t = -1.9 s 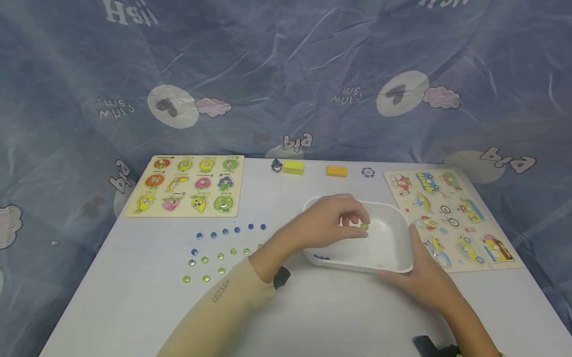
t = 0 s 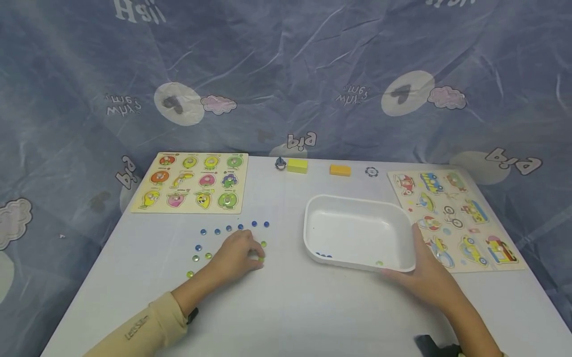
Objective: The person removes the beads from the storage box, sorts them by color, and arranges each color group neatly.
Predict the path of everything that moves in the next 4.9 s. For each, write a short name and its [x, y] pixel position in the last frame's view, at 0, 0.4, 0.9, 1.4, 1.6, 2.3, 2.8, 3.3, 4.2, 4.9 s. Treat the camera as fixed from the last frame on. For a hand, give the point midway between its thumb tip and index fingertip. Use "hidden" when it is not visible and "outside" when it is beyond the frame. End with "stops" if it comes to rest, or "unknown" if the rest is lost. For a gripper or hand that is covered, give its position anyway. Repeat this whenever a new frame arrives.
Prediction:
green glass bead: [379, 263] [379, 263] [379, 263] [379, 263] [379, 263] [379, 263] [374, 256] [380, 240] [328, 204] [278, 235]
left hand: [270, 263] [269, 263] [268, 262] [332, 257] [369, 248] [389, 259] [386, 265] [393, 250] [341, 211] [286, 240]

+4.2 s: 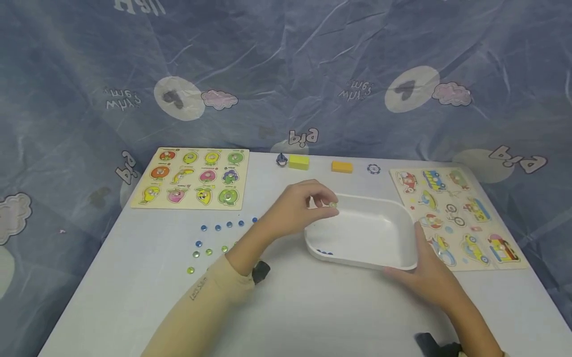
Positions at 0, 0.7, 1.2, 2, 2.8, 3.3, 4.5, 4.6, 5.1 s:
green glass bead: [333, 205] [279, 234] [275, 255] [274, 260] [271, 260] hidden [270, 261] stops
left hand: [344, 209] [288, 237] [283, 259] [282, 265] [279, 265] [286, 261] [333, 243] [332, 245] [329, 252]

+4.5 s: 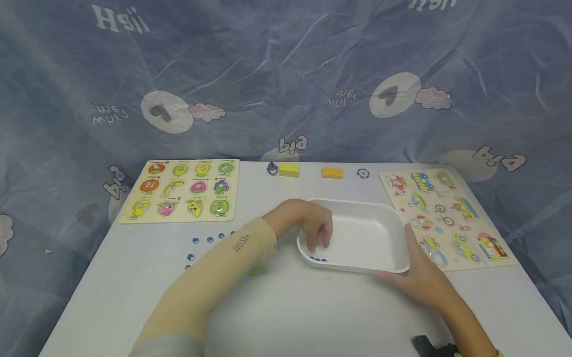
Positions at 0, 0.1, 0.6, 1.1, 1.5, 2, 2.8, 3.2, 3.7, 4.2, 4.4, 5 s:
blue glass bead: [318, 260] [318, 260] [318, 260] hidden hidden hidden [335, 247] [323, 222] [242, 215] [207, 237] [205, 244] [207, 247]
left hand: [325, 249] [324, 251] [321, 258] [327, 258] [324, 258] [326, 259] [338, 249] [327, 226] [248, 218] [213, 240] [212, 247] [215, 251]

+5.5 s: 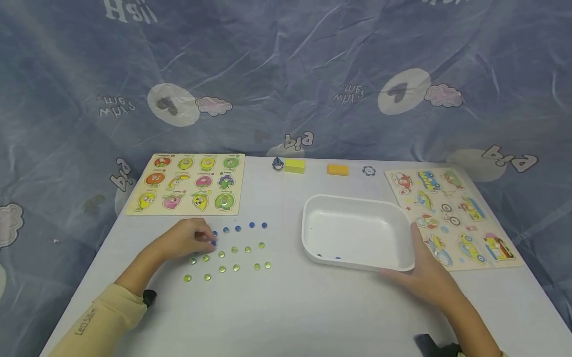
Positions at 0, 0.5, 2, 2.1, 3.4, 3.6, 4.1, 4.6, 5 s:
blue glass bead: [337, 258] [337, 258] [337, 258] [337, 258] [334, 257] [335, 257] [338, 254] [341, 252] [348, 228]
left hand: [221, 247] [222, 248] [363, 248] [367, 253] [335, 256] [334, 256] [327, 255] [344, 253] [351, 232]

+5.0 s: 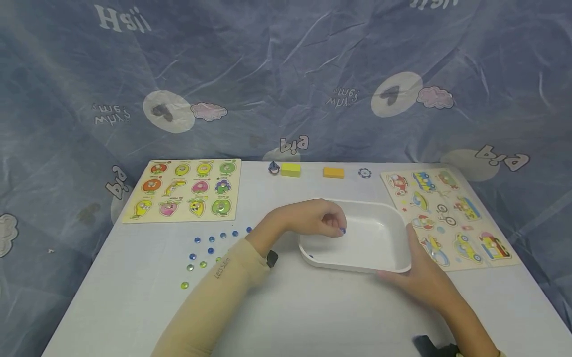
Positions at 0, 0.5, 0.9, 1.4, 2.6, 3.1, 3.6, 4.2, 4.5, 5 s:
blue glass bead: [343, 230] [277, 207] [235, 221] [225, 238] [227, 243] stops
left hand: [346, 234] [282, 212] [241, 225] [231, 242] [234, 246] [234, 243] [269, 230] [324, 244] [321, 250] [316, 256]

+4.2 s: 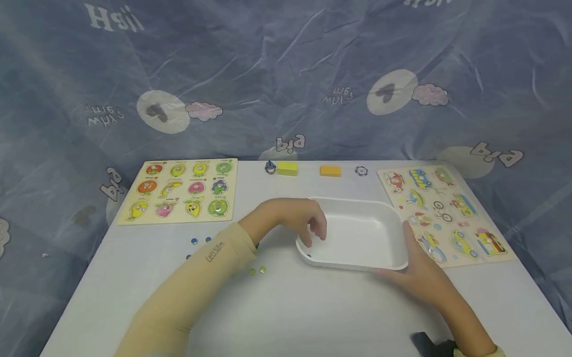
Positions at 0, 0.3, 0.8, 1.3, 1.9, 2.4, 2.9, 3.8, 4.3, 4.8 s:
blue glass bead: [309, 255] [309, 255] [312, 255] [322, 248] [335, 240] [328, 216] [294, 202] [240, 234] [241, 240] [239, 239]
left hand: [321, 243] [318, 249] [314, 255] [317, 254] [337, 243] [336, 217] [300, 204] [248, 236] [250, 243] [250, 244]

